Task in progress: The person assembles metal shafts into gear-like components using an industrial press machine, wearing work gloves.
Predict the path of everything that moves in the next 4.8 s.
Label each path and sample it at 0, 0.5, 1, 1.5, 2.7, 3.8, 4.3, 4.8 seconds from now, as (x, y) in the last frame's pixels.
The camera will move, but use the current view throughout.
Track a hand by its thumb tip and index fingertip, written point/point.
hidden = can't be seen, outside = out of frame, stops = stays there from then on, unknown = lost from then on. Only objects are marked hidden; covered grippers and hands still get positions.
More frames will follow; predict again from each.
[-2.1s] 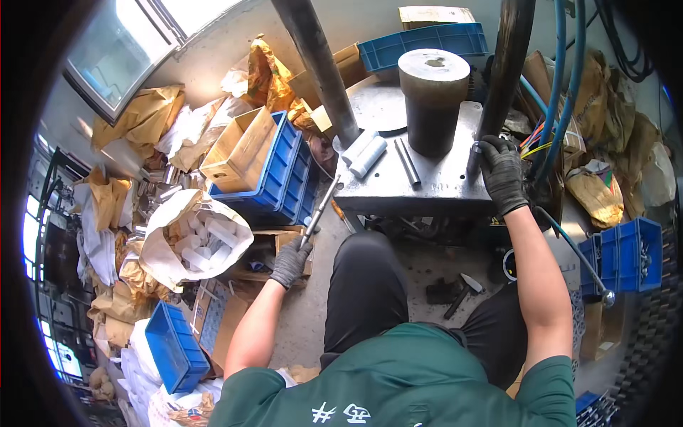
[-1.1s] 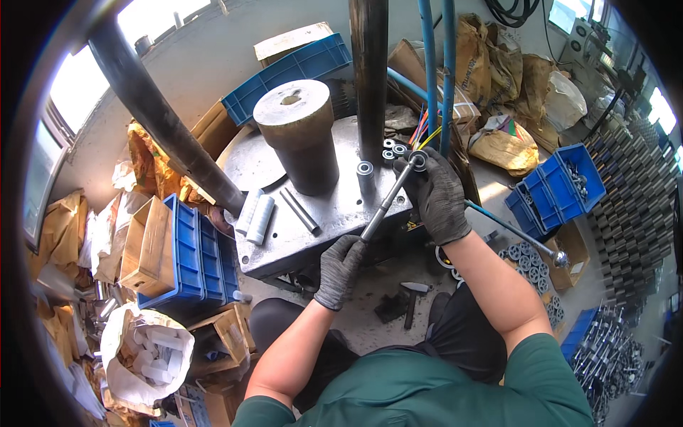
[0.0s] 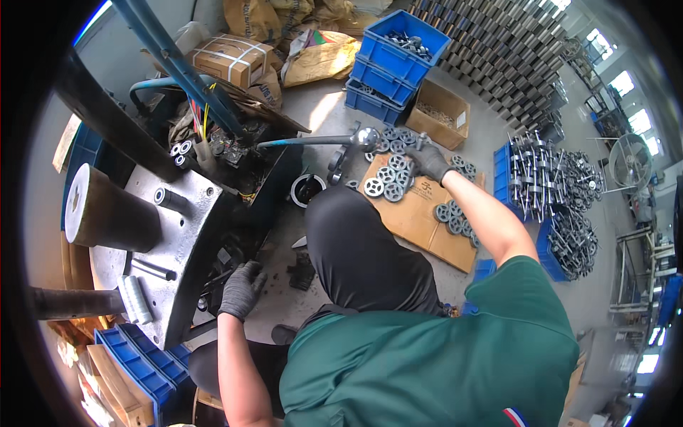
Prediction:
stepped steel shaft: (417, 153) (406, 183) (364, 168) (360, 159) (400, 213) (394, 195) (208, 270) (203, 275)
small ball bearing: hidden hidden hidden hidden hidden (406, 188) (196, 270) (198, 275)
gear-like metal wheel with holes: hidden hidden hidden hidden (405, 217) (322, 244) (277, 282) (281, 282)
blue press lever with ball knob: (315, 140) (315, 140) (315, 140) (315, 140) (315, 140) (315, 140) (315, 140) (288, 146)
left hand: (261, 278)/(255, 270) (264, 291)/(260, 287) (263, 294)/(258, 290) (261, 295)/(256, 290) (259, 303)/(253, 299) (267, 273)/(254, 251) (257, 268)/(254, 265) (256, 267)/(255, 268)
right hand: (391, 155)/(394, 156) (418, 167)/(416, 173) (363, 166)/(369, 171) (356, 161)/(362, 164) (387, 211)/(401, 212) (311, 243)/(292, 216) (257, 261)/(241, 240) (309, 157)/(296, 145)

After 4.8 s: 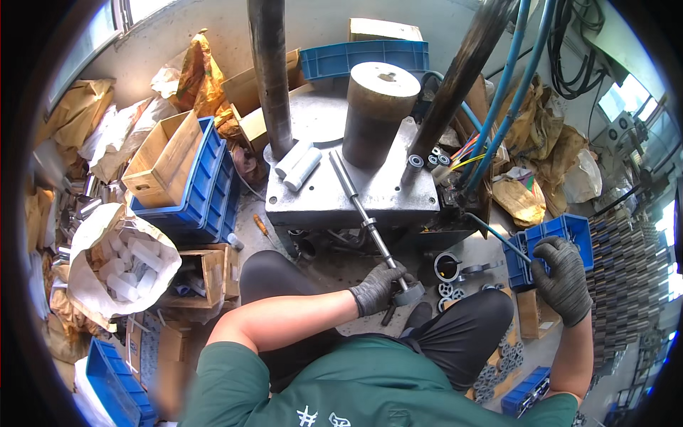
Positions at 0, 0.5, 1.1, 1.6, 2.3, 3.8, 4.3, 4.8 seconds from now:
stepped steel shaft: (370, 226) (354, 200) (346, 67) outside (394, 1) (396, 9) stops
small ball bearing: (368, 222) (352, 196) (347, 71) outside outside (397, 6) stops
gear-like metal wheel with holes: (408, 294) (389, 268) (378, 138) (377, 75) (384, 77) stops
blue press lever with ball knob: (507, 241) (502, 238) (501, 240) (500, 241) (502, 244) (492, 256) (522, 206) (493, 259)
left hand: (408, 268)/(404, 268) (391, 254)/(383, 246) (385, 128)/(384, 114) (387, 57)/(385, 50) (397, 52)/(391, 50) (396, 45)/(394, 52) stops
right hand: (537, 266)/(538, 255) (522, 274)/(526, 241) (518, 270)/(521, 260) (521, 270)/(522, 262) (520, 282)/(517, 267) (505, 309)/(506, 309) (569, 165)/(571, 152) (503, 307)/(502, 296)

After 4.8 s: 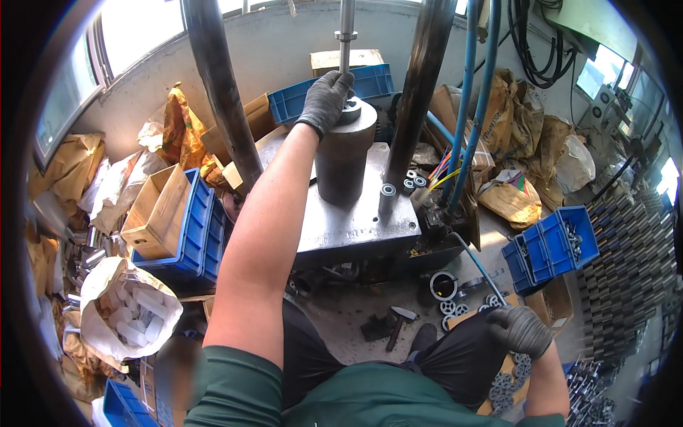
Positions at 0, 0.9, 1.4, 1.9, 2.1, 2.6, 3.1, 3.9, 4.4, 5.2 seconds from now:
stepped steel shaft: (346, 41) (342, 46) (343, 52) (343, 59) (343, 63) (342, 65) (342, 68) (344, 70) (343, 68) (337, 68)
small ball bearing: (346, 35) (342, 42) (343, 49) (343, 58) (343, 60) (342, 62) (342, 66) (344, 69) (343, 67) (336, 69)
blue press lever with ball knob: (483, 273) (482, 270) (482, 272) (482, 272) (485, 266) (484, 263) (485, 262) (502, 247) (498, 204) (489, 202)
left hand: (348, 73)/(349, 84) (344, 75)/(346, 81) (338, 75)/(342, 75) (341, 80)/(344, 75) (341, 83)/(345, 77) (336, 86)/(345, 79) (336, 86)/(345, 81) (340, 87)/(349, 83) (335, 68)/(338, 74) (383, 164)/(382, 158)
right hand: (495, 322)/(493, 310) (496, 321)/(493, 313) (492, 326)/(493, 324) (491, 329)/(491, 321) (501, 311)/(497, 297) (499, 318)/(496, 308) (501, 316)/(496, 301) (541, 235)/(539, 227) (523, 131)/(526, 142) (521, 135)/(522, 140)

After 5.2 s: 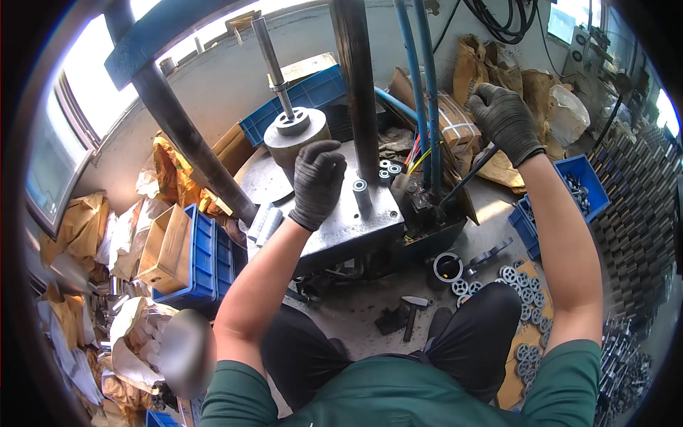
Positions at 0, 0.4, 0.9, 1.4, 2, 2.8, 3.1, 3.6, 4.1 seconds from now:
stepped steel shaft: (280, 85) (280, 85) (280, 85) (280, 85) (281, 83) (233, 89) (251, 79) (259, 71) (289, 54)
gear-like metal wheel with holes: (291, 121) (291, 121) (291, 121) (291, 121) (295, 123) (276, 103) (285, 100) (290, 98) (305, 90)
small ball bearing: (360, 186) (364, 185) (364, 191) (365, 217) (368, 198) (313, 121) stops
blue press lever with ball knob: (471, 174) (476, 178) (469, 222) (494, 234) (494, 234) (494, 234) (482, 225) (473, 187) (476, 188)
left hand: (346, 162)/(342, 157) (361, 197)/(362, 188) (363, 200)/(361, 192) (350, 193)/(350, 183) (282, 73)/(288, 89) (217, 80)/(242, 84) (235, 68)/(262, 76) (241, 62)/(267, 72) (282, 38)/(298, 57)
right hand: (478, 96)/(483, 101) (475, 104)/(484, 113) (469, 254)/(471, 223) (365, 227)/(366, 210) (366, 206)/(368, 197) (360, 185)/(356, 178) (496, 251)/(500, 241) (466, 134)/(478, 116) (484, 141)/(488, 132)

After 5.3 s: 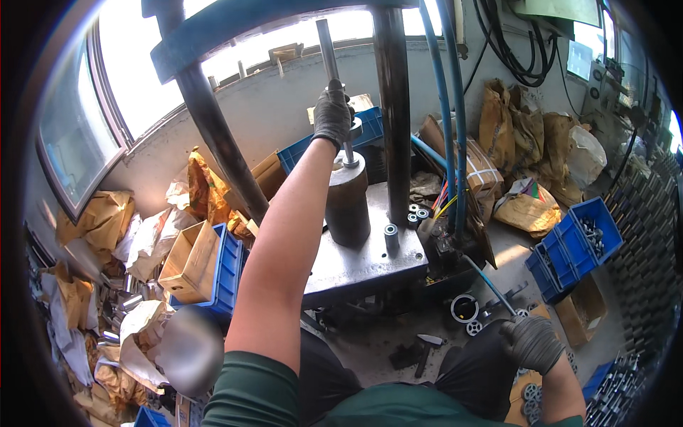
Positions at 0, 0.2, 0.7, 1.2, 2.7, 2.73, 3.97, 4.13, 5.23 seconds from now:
stepped steel shaft: (336, 92) (329, 94) (331, 92) (333, 92) (333, 93) (333, 92) (335, 229) (361, 275) (410, 303)
small ball bearing: hidden hidden hidden hidden hidden hidden (326, 223) (351, 266) (416, 303)
gear-like metal wheel with holes: (349, 127) (344, 129) (345, 129) (348, 132) (348, 131) (348, 131) (373, 257) (378, 292) (425, 340)
small ball bearing: (351, 163) (351, 163) (351, 163) (351, 163) (351, 163) (351, 163) (417, 282) (413, 319) hidden
blue press lever with ball knob: (493, 288) (490, 290) (492, 282) (498, 237) (490, 286) (491, 286) (491, 234) (491, 252) (500, 274)
left hand: (329, 78)/(344, 95) (328, 80)/(343, 98) (328, 80)/(343, 96) (331, 80)/(347, 99) (332, 81)/(345, 100) (332, 81)/(346, 100) (310, 215)/(338, 223) (338, 255)/(359, 262) (393, 290)/(401, 292)
right hand: (505, 341)/(506, 332) (501, 348)/(508, 342) (512, 334)/(507, 320) (513, 190)/(512, 163) (507, 337)/(503, 327) (508, 338)/(503, 329) (506, 182)/(509, 182) (512, 214)/(514, 211) (443, 332)/(422, 332)

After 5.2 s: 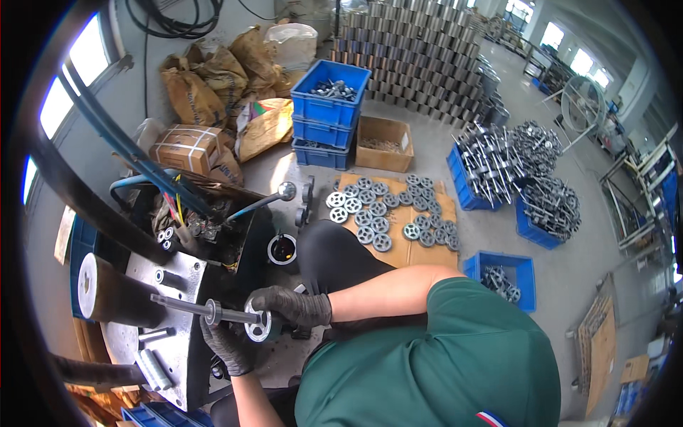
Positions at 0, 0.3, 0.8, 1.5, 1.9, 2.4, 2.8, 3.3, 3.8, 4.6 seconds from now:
stepped steel shaft: (217, 313) (381, 177) (486, 266) (494, 274) hidden hidden hidden hidden hidden hidden
small ball bearing: (212, 312) (375, 177) (479, 265) hidden hidden hidden hidden hidden hidden hidden
gear-like metal wheel with holes: (261, 319) (371, 227) (501, 272) hidden hidden hidden hidden hidden hidden hidden
left hand: (207, 313)/(216, 306) (232, 316)/(235, 312) (261, 329)/(262, 327) (263, 335)/(263, 333) (187, 362)/(187, 358) outside outside outside outside (309, 420)/(309, 418)
right hand: (256, 303)/(252, 318) (386, 204)/(353, 201) (496, 265)/(498, 260) (473, 269)/(475, 268) (368, 221)/(368, 218) (269, 256)/(267, 249) (269, 263)/(271, 263) (269, 228)/(269, 227) (269, 249)/(270, 253) (271, 247)/(273, 249)

